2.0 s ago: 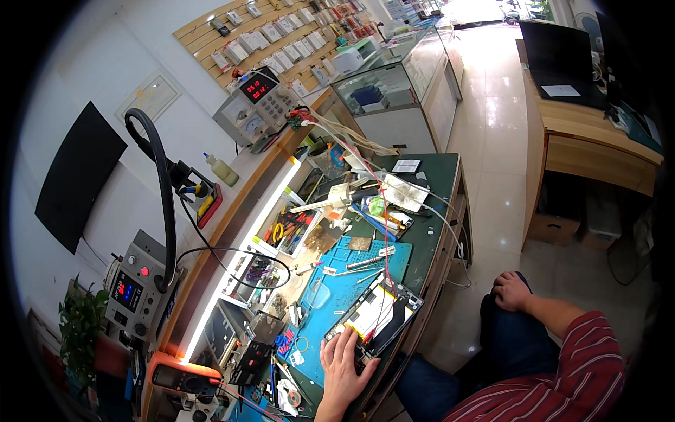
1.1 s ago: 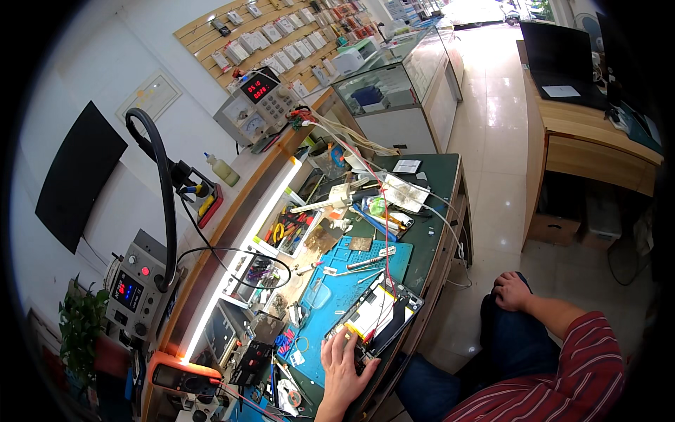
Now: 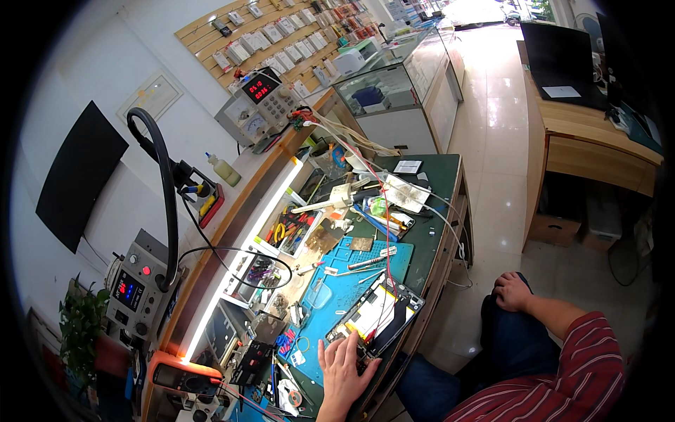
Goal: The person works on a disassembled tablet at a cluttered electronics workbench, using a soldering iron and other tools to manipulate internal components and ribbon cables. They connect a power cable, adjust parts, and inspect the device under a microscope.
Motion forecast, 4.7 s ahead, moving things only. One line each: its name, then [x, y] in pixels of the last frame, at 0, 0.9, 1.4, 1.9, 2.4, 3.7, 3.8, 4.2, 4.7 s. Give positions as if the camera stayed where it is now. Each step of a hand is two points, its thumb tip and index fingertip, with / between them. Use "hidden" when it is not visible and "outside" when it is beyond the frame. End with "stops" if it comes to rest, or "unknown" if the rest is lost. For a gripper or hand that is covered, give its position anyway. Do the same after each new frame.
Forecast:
left hand: [379, 361]/[354, 332] [379, 361]/[352, 332] [379, 362]/[355, 332] [379, 362]/[355, 331] [381, 361]/[349, 331] [339, 345]/[339, 343] [339, 344]/[339, 343] [330, 345]/[326, 338] [320, 343]/[307, 331]
right hand: [498, 300]/[497, 294] [498, 300]/[497, 294] [498, 300]/[496, 295] [498, 300]/[497, 295] [487, 309]/[481, 304] [387, 338]/[375, 332] [388, 339]/[374, 335] [406, 355]/[404, 350] [388, 337]/[374, 335]

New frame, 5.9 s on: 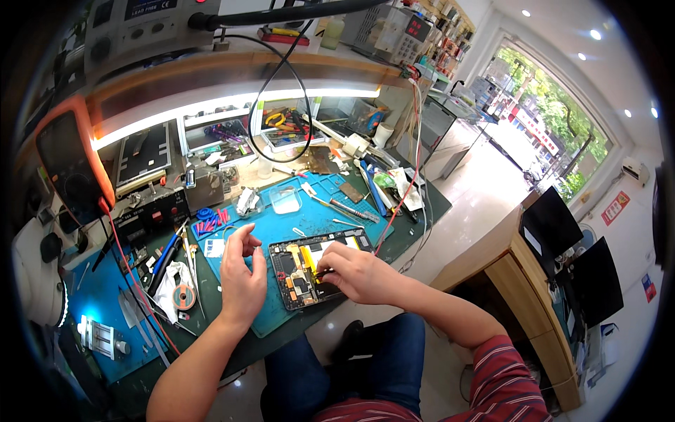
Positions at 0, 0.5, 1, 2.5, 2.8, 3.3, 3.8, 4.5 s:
red and black power supply leads: [413, 179] [414, 181] [413, 181] [436, 218] stops
white multi-head charging cable: [425, 224] [425, 224] [425, 224] [377, 269] [432, 260] [455, 274] [448, 270] [436, 263]
left hand: [257, 251]/[252, 227] [259, 251]/[253, 227] [261, 253]/[254, 226] [240, 256]/[245, 233] [371, 364]/[370, 330] [330, 360]/[331, 346] [342, 331]/[340, 316] [342, 337]/[346, 325]
right hand: [326, 284]/[324, 271] [329, 281]/[326, 269] [333, 280]/[329, 270] [344, 316]/[341, 318] [394, 313]/[376, 303] [440, 299]/[447, 290] [360, 339]/[351, 322] [380, 283]/[383, 278]

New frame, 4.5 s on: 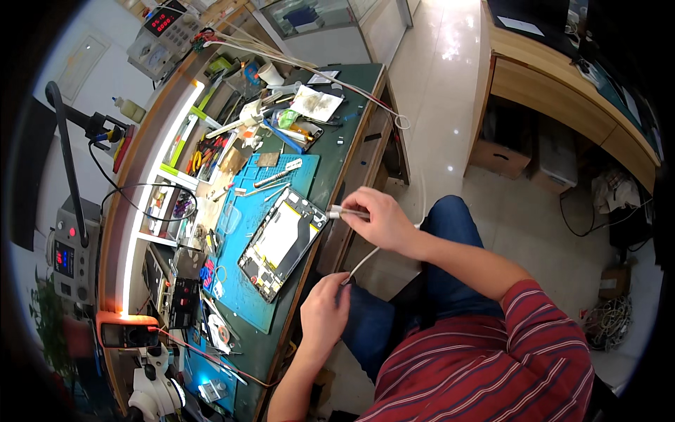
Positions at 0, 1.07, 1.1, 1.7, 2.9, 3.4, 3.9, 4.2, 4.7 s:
white multi-head charging cable: [411, 137] [402, 122] [403, 121] [403, 122] [391, 116] stops
left hand: [348, 288]/[345, 275] [248, 283]/[227, 272] [246, 282]/[226, 271] [235, 278]/[213, 266] [246, 296]/[246, 287] [248, 301]/[248, 290] [250, 301]/[250, 290] [251, 300]/[250, 290] [257, 294]/[253, 282]
right hand: [345, 218]/[345, 210] [319, 193]/[319, 190] [319, 193]/[319, 190] [321, 188]/[313, 174] [437, 207]/[451, 196] [438, 205]/[451, 194] [439, 205]/[451, 195] stops

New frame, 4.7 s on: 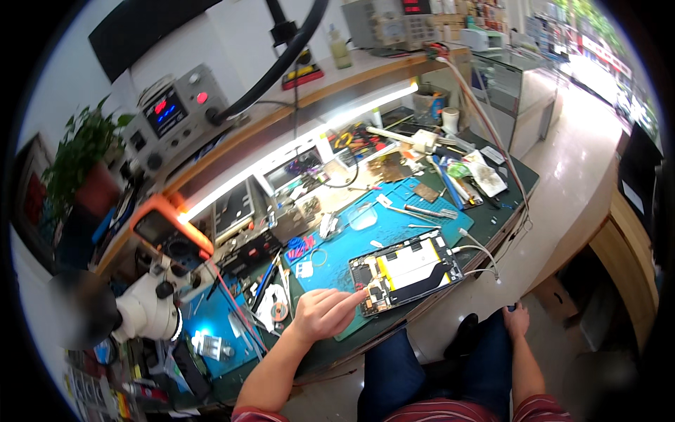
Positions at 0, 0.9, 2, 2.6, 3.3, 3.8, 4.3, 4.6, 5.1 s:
left hand: [351, 301]/[363, 290] [351, 299]/[366, 289] [172, 163]/[150, 136] [166, 160]/[139, 138] [188, 289]/[184, 274] [155, 346]/[143, 334] [182, 301]/[181, 294] [181, 292]/[179, 288] [167, 296]/[165, 295]

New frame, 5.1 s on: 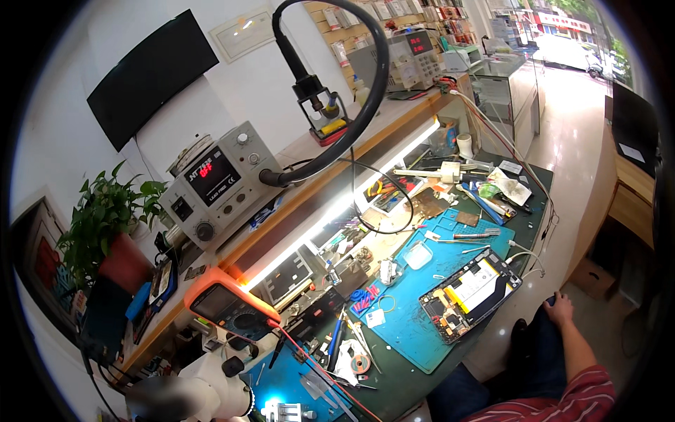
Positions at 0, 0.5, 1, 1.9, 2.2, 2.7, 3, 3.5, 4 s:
left hand: [212, 365]/[210, 364] [216, 414]/[215, 415] [394, 337]/[390, 339] [388, 296]/[383, 296] [404, 306]/[401, 300] [414, 311]/[406, 298] [414, 312]/[408, 297] [414, 307]/[413, 298] [418, 305]/[418, 288]
right hand: [545, 305]/[557, 294] [536, 307]/[547, 299] [538, 307]/[545, 305] [559, 301]/[562, 303] stops

